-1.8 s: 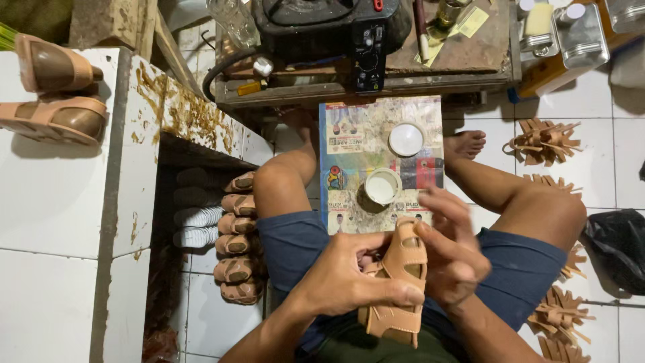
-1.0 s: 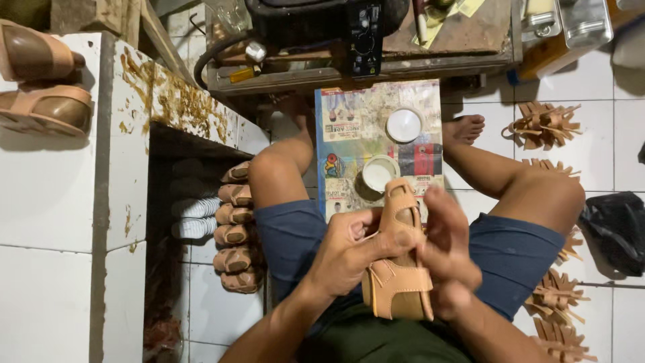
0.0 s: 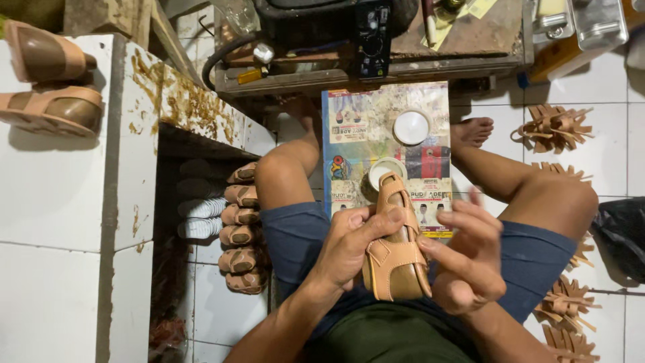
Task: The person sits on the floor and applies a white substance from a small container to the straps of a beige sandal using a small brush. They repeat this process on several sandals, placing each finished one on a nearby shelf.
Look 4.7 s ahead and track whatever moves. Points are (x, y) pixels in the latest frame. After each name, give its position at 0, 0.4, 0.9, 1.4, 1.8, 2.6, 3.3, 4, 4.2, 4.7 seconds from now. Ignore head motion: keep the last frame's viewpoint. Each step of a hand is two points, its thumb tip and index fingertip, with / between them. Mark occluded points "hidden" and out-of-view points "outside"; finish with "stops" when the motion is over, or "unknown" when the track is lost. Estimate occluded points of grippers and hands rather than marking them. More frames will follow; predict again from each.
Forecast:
beige strapped sandal on a last: (395, 242) (401, 250) (401, 245) (400, 245) (405, 255) (412, 262) (371, 248) (377, 242) (382, 251) (393, 263)
left hand: (393, 216)/(406, 220) (398, 213)/(416, 226) (392, 209)/(424, 217) (386, 210)/(415, 212) (410, 255)/(412, 218) (414, 257)/(420, 230) (369, 239)/(378, 222) (367, 224)/(384, 217) (380, 233)/(394, 222) (395, 251)/(406, 234)
right hand: (463, 295)/(423, 242) (464, 348)/(423, 282) (432, 334)/(408, 277) (459, 356)/(423, 279) outside/(430, 274) (475, 326)/(435, 256) (408, 202)/(401, 191) (442, 254)/(399, 224) (456, 294)/(402, 239) (454, 296)/(410, 245)

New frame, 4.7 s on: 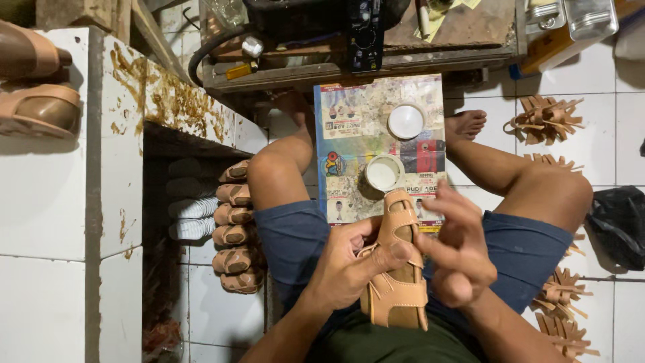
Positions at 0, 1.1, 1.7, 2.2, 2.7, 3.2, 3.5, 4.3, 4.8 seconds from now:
beige strapped sandal on a last: (397, 262) (411, 285) (421, 270) (434, 273) (435, 276) (345, 227) (322, 240) (382, 250) (338, 223)
left hand: (399, 250)/(409, 232) (434, 308)/(432, 255) (441, 323)/(425, 222) (436, 303)/(441, 229) (409, 287)/(436, 232) (341, 246)/(345, 211) (274, 206)/(334, 203) (346, 196)/(386, 211) (283, 192)/(340, 183)
right hand: (462, 296)/(413, 244) (521, 327)/(457, 263) (505, 323)/(452, 260) (514, 313)/(463, 265) (512, 314)/(453, 254) (395, 190)/(390, 177) (379, 186)/(379, 163) (411, 294)/(384, 214) (334, 297)/(379, 180)

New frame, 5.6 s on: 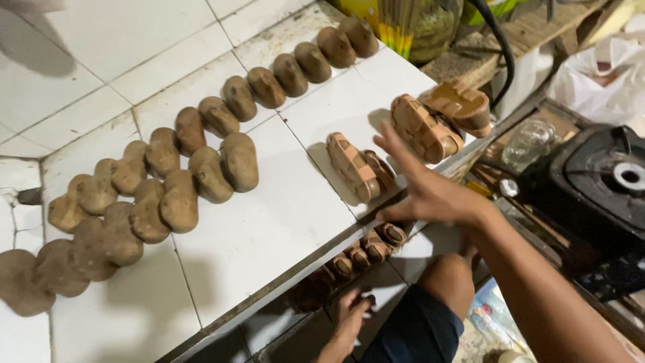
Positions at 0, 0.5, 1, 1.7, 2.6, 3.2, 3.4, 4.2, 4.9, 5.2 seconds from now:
beige strapped sandal on a last: (322, 279) (322, 279) (314, 278) (422, 332) outside outside outside outside outside outside
left hand: (371, 290)/(364, 279) (391, 254)/(389, 251) (350, 267)/(354, 260) outside/(541, 332) outside outside outside outside outside outside
right hand: (377, 222)/(383, 114) outside outside outside outside outside outside outside outside outside

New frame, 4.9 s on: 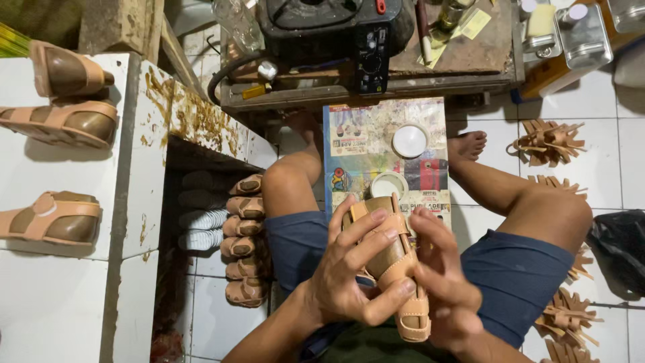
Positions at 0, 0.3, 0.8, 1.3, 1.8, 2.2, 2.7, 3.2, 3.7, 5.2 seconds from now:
beige strapped sandal on a last: (391, 264) (390, 256) (392, 244) (369, 233) (345, 230) (392, 246) (404, 253) (404, 252) (407, 267) (399, 255)
left hand: (409, 282)/(408, 293) (404, 269)/(406, 272) (400, 258)/(408, 246) (385, 251)/(369, 219) (364, 247)/(336, 207) (401, 256)/(390, 213) (409, 286)/(401, 212) (416, 293)/(407, 216) (417, 289)/(422, 230) (396, 220)/(408, 229)
right hand: (467, 321)/(407, 275) (478, 348)/(424, 292) (457, 322)/(422, 263) (401, 218)/(401, 202) (400, 215)/(399, 211) (450, 282)/(409, 240) (457, 279)/(423, 237) (460, 286)/(422, 237) (456, 285)/(429, 244) (468, 331)/(428, 269)

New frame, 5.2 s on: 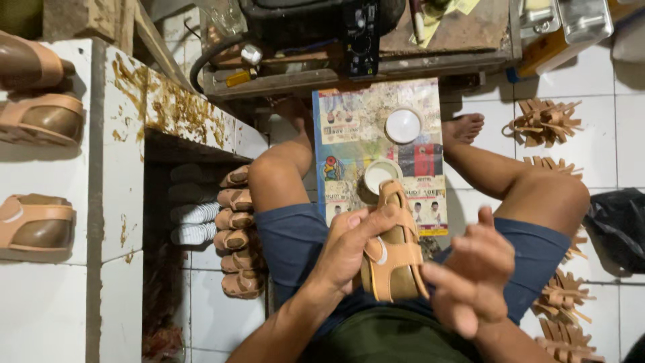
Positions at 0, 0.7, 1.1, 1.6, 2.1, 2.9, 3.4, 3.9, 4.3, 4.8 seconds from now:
beige strapped sandal on a last: (394, 245) (404, 258) (405, 258) (396, 262) (401, 270) (413, 289) (423, 278) (425, 283) (439, 292) (424, 271)
left hand: (390, 209)/(403, 218) (400, 220)/(421, 224) (397, 219)/(428, 228) (397, 252)/(403, 221) (402, 261)/(409, 226) (434, 318)/(430, 246) (445, 334)/(430, 241) (440, 331)/(432, 243) (438, 327)/(451, 257) (412, 290)/(434, 275)
right hand: (467, 325)/(424, 260) (454, 328)/(414, 274) (461, 361)/(416, 291) (464, 352)/(417, 277) (463, 331)/(422, 264) (506, 348)/(448, 276) (515, 333)/(459, 271) (525, 338)/(472, 268) (519, 360)/(465, 284) (539, 325)/(452, 278)

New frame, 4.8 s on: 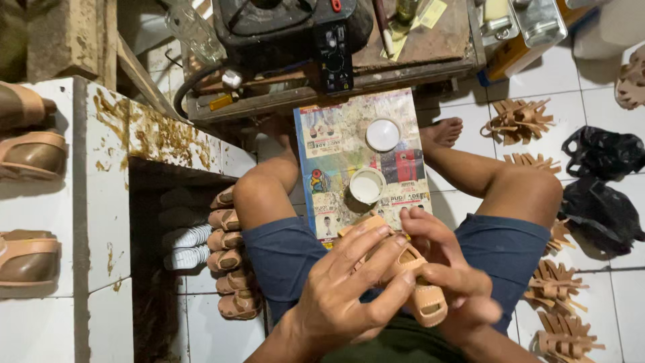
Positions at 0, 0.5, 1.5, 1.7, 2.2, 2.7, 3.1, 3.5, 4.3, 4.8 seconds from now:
beige strapped sandal on a last: (403, 270) (305, 243) (338, 240) (294, 219) (31, 192) outside outside stops
beige strapped sandal on a last: (229, 261) (229, 261) (229, 261) (229, 261) (229, 261) (229, 261) (229, 261) (213, 263) (326, 252) (368, 269)
left hand: (391, 288)/(403, 269) (245, 224)/(307, 207) (292, 213)/(336, 209) (220, 219)/(261, 186) (219, 239)/(200, 222) (214, 263)/(212, 252) (175, 269)/(170, 265) (185, 255)/(188, 250) (295, 265)/(244, 209) (352, 288)/(362, 292)
right hand: (506, 309)/(424, 272) (358, 200)/(360, 181) (366, 332)/(334, 255) (323, 305)/(323, 237) (53, 226)/outside outside (241, 178)/(229, 128) (381, 200)/(381, 178) (382, 228)/(357, 216) (430, 278)/(347, 225)

